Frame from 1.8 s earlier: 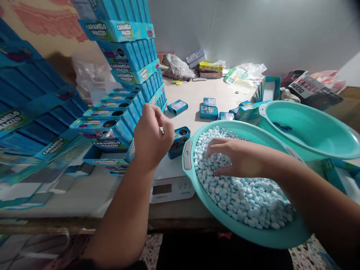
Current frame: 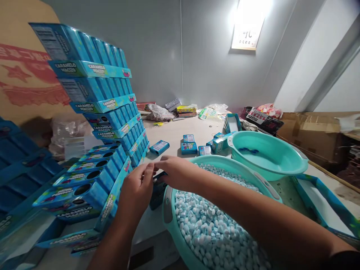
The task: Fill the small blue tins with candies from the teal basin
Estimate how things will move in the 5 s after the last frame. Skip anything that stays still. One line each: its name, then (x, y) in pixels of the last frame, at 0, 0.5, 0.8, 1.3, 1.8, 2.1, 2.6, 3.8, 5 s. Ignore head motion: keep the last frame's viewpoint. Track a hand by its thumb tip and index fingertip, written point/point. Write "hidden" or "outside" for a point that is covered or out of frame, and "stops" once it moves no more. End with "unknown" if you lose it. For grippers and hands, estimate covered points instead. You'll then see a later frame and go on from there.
left hand: (154, 163)/(159, 166) (155, 165)/(157, 165) (158, 166)/(159, 167) (162, 169)/(162, 174) (156, 174)/(157, 180) (155, 171)/(159, 175) (155, 167)/(161, 173) (156, 168)/(157, 181) (153, 166)/(156, 174)
right hand: (161, 177)/(154, 172) (189, 210)/(183, 200) (190, 204)/(184, 201) (186, 195)/(181, 198) (178, 195)/(175, 199) (173, 189)/(170, 193) (161, 182)/(160, 186) (161, 181)/(156, 186) (159, 182)/(149, 179)

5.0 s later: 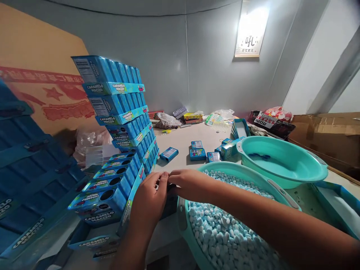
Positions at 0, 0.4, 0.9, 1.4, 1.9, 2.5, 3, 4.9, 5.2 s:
small blue candy tin: (170, 201) (170, 201) (170, 201) (170, 201) (170, 201) (170, 201) (170, 201) (170, 201) (175, 192)
left hand: (168, 173)/(171, 181) (174, 177)/(172, 174) (170, 174)/(169, 173) (170, 174)/(171, 176) (172, 175)/(172, 178) (171, 175)/(171, 178) (171, 175)/(171, 179) (176, 179)/(175, 181) (182, 185)/(177, 190)
right hand: (173, 188)/(164, 186) (202, 199)/(195, 196) (207, 209)/(203, 204) (213, 199)/(205, 202) (209, 197)/(201, 199) (211, 198)/(201, 200) (209, 196)/(199, 198) (213, 196)/(200, 196) (208, 196)/(202, 198)

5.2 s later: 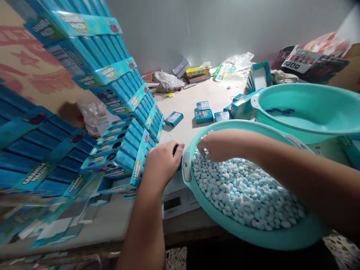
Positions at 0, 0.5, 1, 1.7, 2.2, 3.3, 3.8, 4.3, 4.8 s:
small blue candy tin: (177, 152) (175, 151) (172, 160) (169, 159) (170, 160) (170, 161) (170, 161) (170, 161) (172, 158)
handful of blue and white candies: (205, 151) (203, 150) hidden hidden hidden hidden (196, 151) (195, 156) (195, 158)
left hand: (183, 145)/(180, 150) (188, 150)/(179, 145) (180, 158)/(170, 153) (178, 154)/(165, 147) (167, 152)/(162, 149) (159, 153)/(154, 147) (150, 155)/(138, 146) (150, 155)/(145, 146) (183, 154)/(177, 145)
right hand: (212, 154)/(205, 156) (211, 156)/(203, 155) (214, 159)/(204, 157) (213, 158)/(205, 157) (210, 160)/(204, 157) (212, 161)/(208, 158) (196, 161)/(195, 154) (196, 171)/(193, 160) (192, 181)/(194, 161)

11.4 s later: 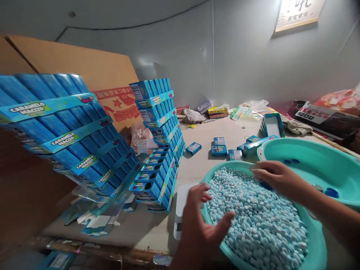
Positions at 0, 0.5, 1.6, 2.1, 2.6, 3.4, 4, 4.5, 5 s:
handful of round blue caps: (264, 183) (237, 198) (248, 183) (255, 180) (259, 177) hidden hidden (269, 172) (262, 173)
left hand: (223, 213)/(206, 189) (232, 202)/(238, 201) unknown
right hand: (252, 171)/(263, 181) (228, 182)/(237, 193) (236, 180)/(246, 191) (242, 176)/(253, 187) (247, 171)/(259, 183) (262, 159)/(267, 175) (259, 162)/(262, 176) (256, 164)/(258, 177) (247, 168)/(255, 182)

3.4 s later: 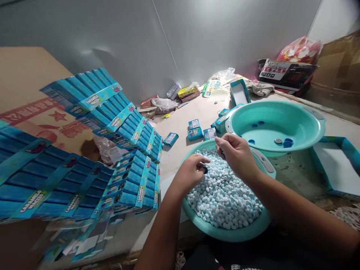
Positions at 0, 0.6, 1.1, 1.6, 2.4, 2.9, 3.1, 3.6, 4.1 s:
left hand: (206, 169)/(213, 163) (133, 159)/(128, 156) unknown
right hand: (216, 138)/(223, 152) (214, 141)/(219, 154) (212, 145)/(217, 156) (206, 151)/(216, 161) (200, 151)/(201, 164) (202, 149)/(204, 161) (202, 150)/(205, 160) (200, 154)/(204, 163) unknown

